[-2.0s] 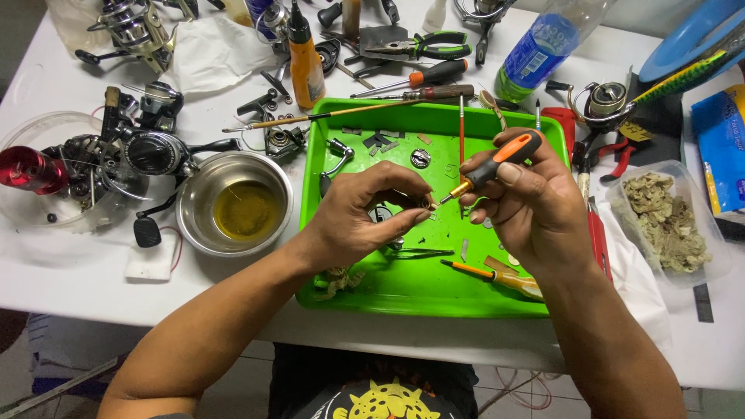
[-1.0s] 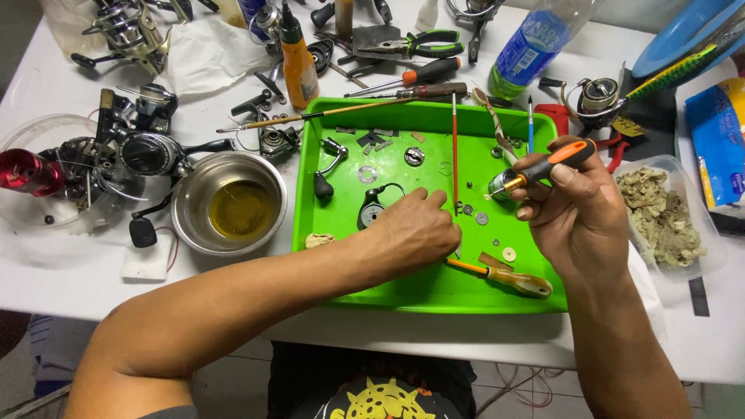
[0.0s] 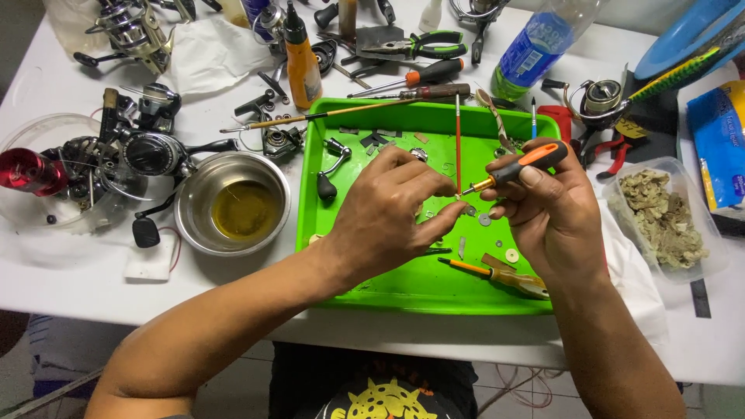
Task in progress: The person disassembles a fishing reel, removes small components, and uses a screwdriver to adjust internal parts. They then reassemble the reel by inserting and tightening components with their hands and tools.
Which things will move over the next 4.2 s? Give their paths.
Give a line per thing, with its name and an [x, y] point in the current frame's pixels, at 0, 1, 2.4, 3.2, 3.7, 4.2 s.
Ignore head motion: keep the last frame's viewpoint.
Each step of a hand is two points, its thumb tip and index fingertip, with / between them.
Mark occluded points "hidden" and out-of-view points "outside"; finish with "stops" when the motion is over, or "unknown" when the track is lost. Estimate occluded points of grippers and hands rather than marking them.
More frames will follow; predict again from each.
small orange and black screwdriver: [518, 166] [406, 282] [409, 289] stops
black reel rotor with wire bail: [377, 213] [377, 213] [377, 213] [384, 220] [392, 216] [387, 224]
left hand: [465, 205]/[450, 193] [421, 210]/[413, 199] [401, 200]/[405, 196] [395, 251]/[406, 164] [417, 254]/[423, 162] [418, 260]/[429, 175]
right hand: [524, 174]/[530, 150] [414, 281]/[416, 258] [444, 213]/[448, 204] [426, 258]/[414, 249] [441, 253]/[434, 234] [440, 243]/[431, 225]

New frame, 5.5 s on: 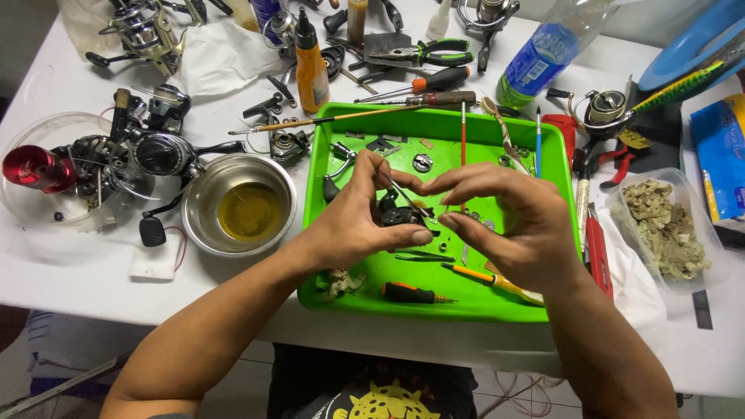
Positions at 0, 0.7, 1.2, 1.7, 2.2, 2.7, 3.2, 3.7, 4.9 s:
black reel rotor with wire bail: [399, 216] [405, 214] [401, 208] [408, 198] [400, 198] [398, 199] [397, 214] [398, 216] [400, 210]
left hand: [425, 232]/[388, 184] [391, 188]/[376, 177] [373, 162]/[377, 172] [369, 169]/[386, 161] [357, 164]/[376, 155] [355, 164]/[379, 150] [368, 177]/[396, 169] [375, 189]/[395, 170] [382, 195]/[386, 162]
right hand: [443, 221]/[447, 203] [427, 213]/[440, 203] [425, 215]/[434, 210] [436, 209]/[442, 208] [420, 221]/[426, 220] [417, 224]/[425, 223] [428, 230]/[432, 216] [435, 227]/[442, 217] [431, 214]/[439, 205]

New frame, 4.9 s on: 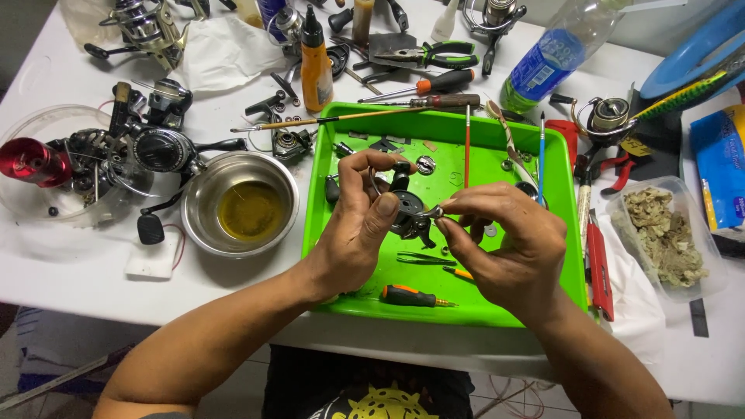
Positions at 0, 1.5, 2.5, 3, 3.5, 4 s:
left hand: [389, 198]/[392, 164] [390, 194]/[398, 168] [389, 193]/[396, 167] [390, 194]/[398, 169] [391, 192]/[402, 171] [413, 211]/[400, 170]

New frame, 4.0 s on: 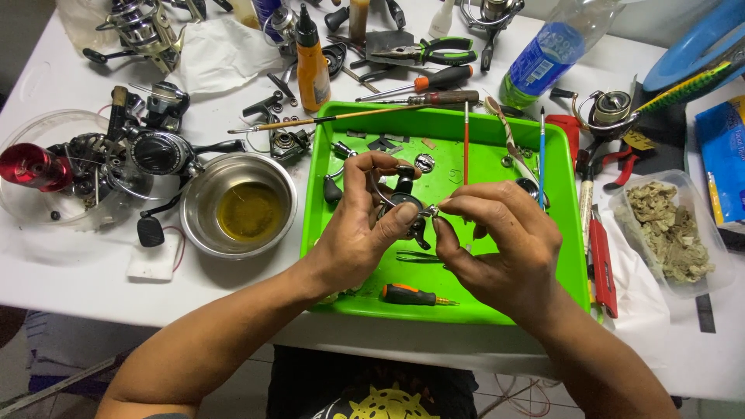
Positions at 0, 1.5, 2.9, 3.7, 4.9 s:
small silver line roller: hidden hidden hidden [476, 219] [435, 226]
left hand: [410, 210]/[397, 168] [410, 209]/[397, 167] [407, 204]/[403, 175] [400, 194]/[397, 164] [392, 191]/[388, 156]
right hand: [438, 213]/[445, 207] [435, 213]/[443, 207] [435, 212]/[443, 205] [445, 211]/[458, 200] [440, 235]/[433, 222]

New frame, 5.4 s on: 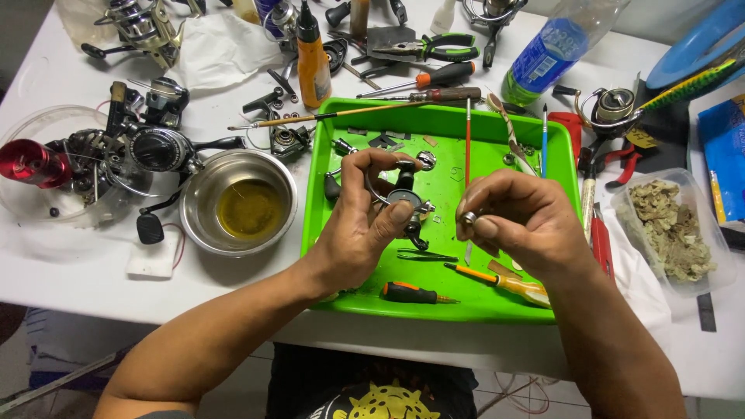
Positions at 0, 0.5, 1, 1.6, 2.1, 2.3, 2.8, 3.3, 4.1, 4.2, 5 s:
black reel rotor with wire bail: [403, 208] [405, 210] [406, 210] [401, 208] [404, 212] [405, 212] [411, 219] [410, 219] [408, 247] stops
small silver line roller: [469, 219] [444, 209] [436, 210] [438, 209] [435, 212] [435, 211] [433, 210] [435, 213] [413, 207] [413, 207] [424, 217]
left hand: [407, 205]/[395, 160] [410, 210]/[396, 163] [413, 210]/[397, 163] [420, 212]/[400, 166] [416, 212]/[402, 169] [415, 211]/[400, 167] [413, 207]/[408, 171] [415, 211]/[409, 173] [398, 186]/[441, 201] [399, 186]/[440, 201] [406, 197]/[438, 206]
right hand: [476, 225]/[468, 212] [442, 215]/[452, 203] [436, 215]/[445, 206] [440, 208]/[439, 198] [438, 213]/[436, 204] [438, 213]/[436, 204] [427, 225]/[440, 201] [435, 215]/[436, 208] [435, 227]/[452, 208] [431, 226]/[450, 209] [427, 222]/[434, 217]

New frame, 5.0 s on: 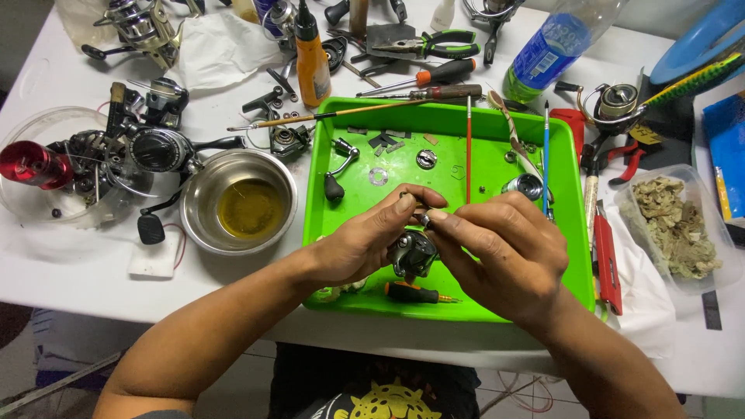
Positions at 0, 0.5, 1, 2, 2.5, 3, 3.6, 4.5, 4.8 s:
black reel rotor with wire bail: [412, 248] [413, 247] [413, 245] [415, 232] [414, 217] stops
small silver line roller: [425, 218] [426, 217] [427, 217] [433, 214] [451, 207] hidden hidden hidden hidden
left hand: [407, 197]/[439, 206] [408, 197]/[436, 206] [409, 198]/[437, 205] [408, 199]/[425, 192] [405, 194]/[411, 179] [408, 198]/[403, 166] [420, 212]/[408, 172] stops
right hand: [428, 223]/[435, 217] [430, 225]/[438, 219] [430, 225]/[439, 218] [426, 226]/[447, 200] [447, 215]/[457, 200] [458, 237]/[455, 225] [442, 214]/[447, 199] [443, 208]/[446, 201] [445, 206]/[450, 201]

